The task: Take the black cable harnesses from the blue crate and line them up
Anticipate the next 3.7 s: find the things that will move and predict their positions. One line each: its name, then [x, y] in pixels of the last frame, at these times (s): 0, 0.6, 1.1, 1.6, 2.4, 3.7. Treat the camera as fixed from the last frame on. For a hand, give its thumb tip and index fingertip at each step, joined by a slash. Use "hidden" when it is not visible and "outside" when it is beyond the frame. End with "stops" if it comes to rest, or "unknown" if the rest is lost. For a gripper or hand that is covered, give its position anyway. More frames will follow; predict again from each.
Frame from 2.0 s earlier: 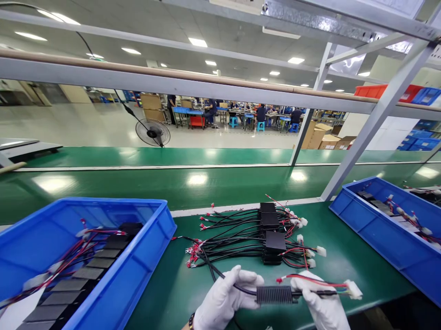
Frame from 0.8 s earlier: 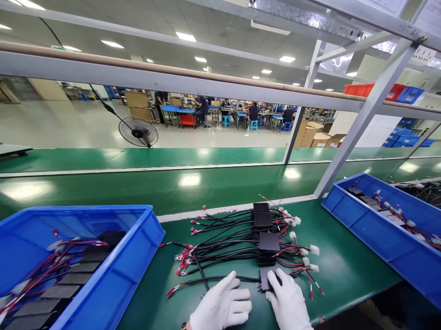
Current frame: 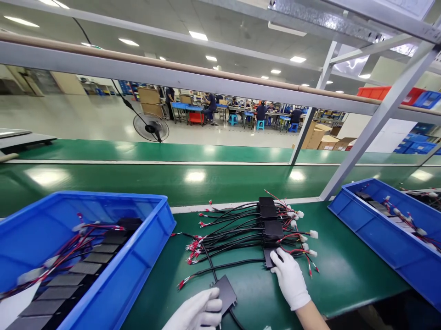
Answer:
black cable harness: [225, 293] [222, 298] [261, 293] [273, 284] [274, 286] [273, 254]
left hand: [217, 288]/[212, 305] [207, 292]/[206, 308] [204, 259]/[207, 260] [200, 269]/[208, 269] [212, 254]/[222, 260] unknown
right hand: [280, 267]/[272, 254] [227, 313]/[229, 277] [274, 300]/[270, 267] [284, 300]/[276, 267] [283, 298]/[274, 290] [280, 263]/[280, 256]

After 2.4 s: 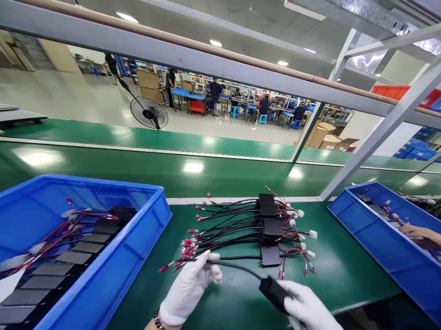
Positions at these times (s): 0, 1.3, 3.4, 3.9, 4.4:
black cable harness: [276, 293] [273, 253] hidden hidden hidden
bunch of black cable harnesses: [115, 220] [115, 220] [82, 208] [89, 197] [107, 169]
right hand: [282, 302]/[271, 291] [278, 262]/[278, 255] unknown

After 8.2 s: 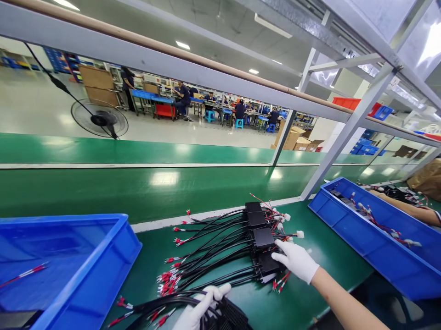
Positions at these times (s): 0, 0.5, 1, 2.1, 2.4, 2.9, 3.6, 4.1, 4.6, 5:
bunch of black cable harnesses: [223, 315] [222, 320] [221, 322] outside outside outside outside outside outside outside
black cable harness: hidden hidden hidden [238, 306] [242, 311] [240, 317] [242, 308] [241, 315] [264, 268] [267, 259]
left hand: [212, 290]/[217, 298] [213, 291]/[219, 298] [214, 290]/[220, 298] [211, 295]/[223, 288] [212, 302]/[223, 294] [216, 297]/[224, 303] [214, 297]/[223, 300] [215, 308]/[227, 307] [214, 298]/[229, 291] [212, 297]/[225, 290]
right hand: [275, 255]/[274, 245] [278, 271]/[279, 256] [276, 265]/[279, 265] outside/[243, 283] outside/[245, 283] [243, 319]/[247, 324] [250, 288]/[255, 327] [246, 321]/[245, 311] [271, 263]/[266, 259] [272, 250]/[273, 244]

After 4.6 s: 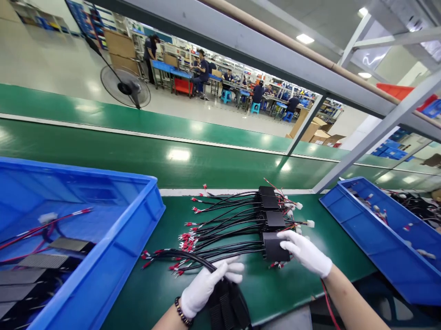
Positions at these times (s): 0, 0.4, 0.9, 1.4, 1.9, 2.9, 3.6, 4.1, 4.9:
bunch of black cable harnesses: [227, 306] [227, 298] [232, 294] [226, 295] [225, 306] [226, 305] [227, 303] stops
black cable harness: hidden hidden hidden [249, 283] [255, 278] [255, 273] [256, 271] [256, 269] [280, 236]
left hand: [229, 261]/[241, 259] [228, 260]/[238, 257] [230, 262]/[230, 278] [225, 256]/[230, 267] [233, 264]/[238, 267] [232, 261]/[238, 264] [231, 261]/[237, 263] [232, 260]/[238, 262] [234, 262]/[242, 269]
right hand: [283, 243]/[277, 239] [283, 233]/[283, 228] [252, 276]/[254, 261] [251, 300]/[247, 272] [262, 263]/[255, 262] [304, 260]/[282, 266] [304, 259]/[293, 254] [275, 276]/[271, 259] [284, 235]/[283, 237]

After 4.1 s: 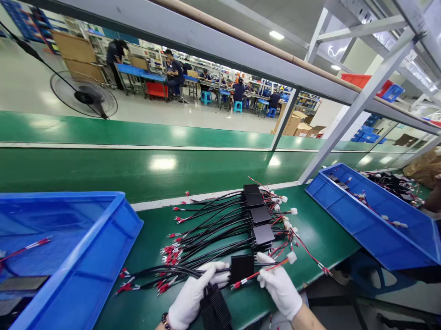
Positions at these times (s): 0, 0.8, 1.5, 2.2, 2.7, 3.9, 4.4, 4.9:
black cable harness: [243, 269] [265, 231] stops
black cable harness: hidden hidden [217, 295] [232, 280] [232, 280] [265, 271] [274, 287] [269, 269]
left hand: [217, 264]/[224, 264] [217, 266]/[228, 272] [206, 253]/[219, 259] [213, 258]/[226, 260] [215, 259]/[227, 259] [214, 256]/[227, 272] stops
right hand: [261, 271]/[259, 255] [268, 229]/[269, 231] [232, 321]/[226, 285] [265, 253]/[256, 259] [238, 312]/[239, 261] [270, 291]/[267, 256] [284, 303]/[273, 275] [271, 284]/[265, 257]

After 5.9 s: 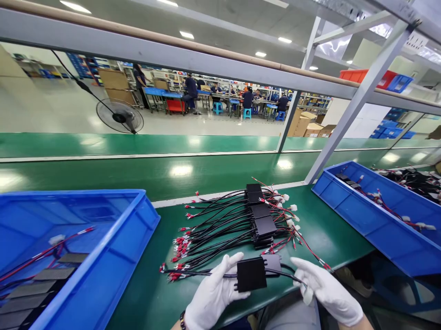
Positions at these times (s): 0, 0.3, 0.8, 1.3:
black cable harness: [252, 274] [252, 266] [258, 263] [256, 262]
left hand: [232, 256]/[243, 254] [234, 254]/[246, 253] [245, 252]/[258, 255] [242, 253]/[253, 253]
right hand: [320, 296]/[289, 259] [316, 295]/[291, 252] [284, 281]/[280, 262] [283, 289]/[287, 300]

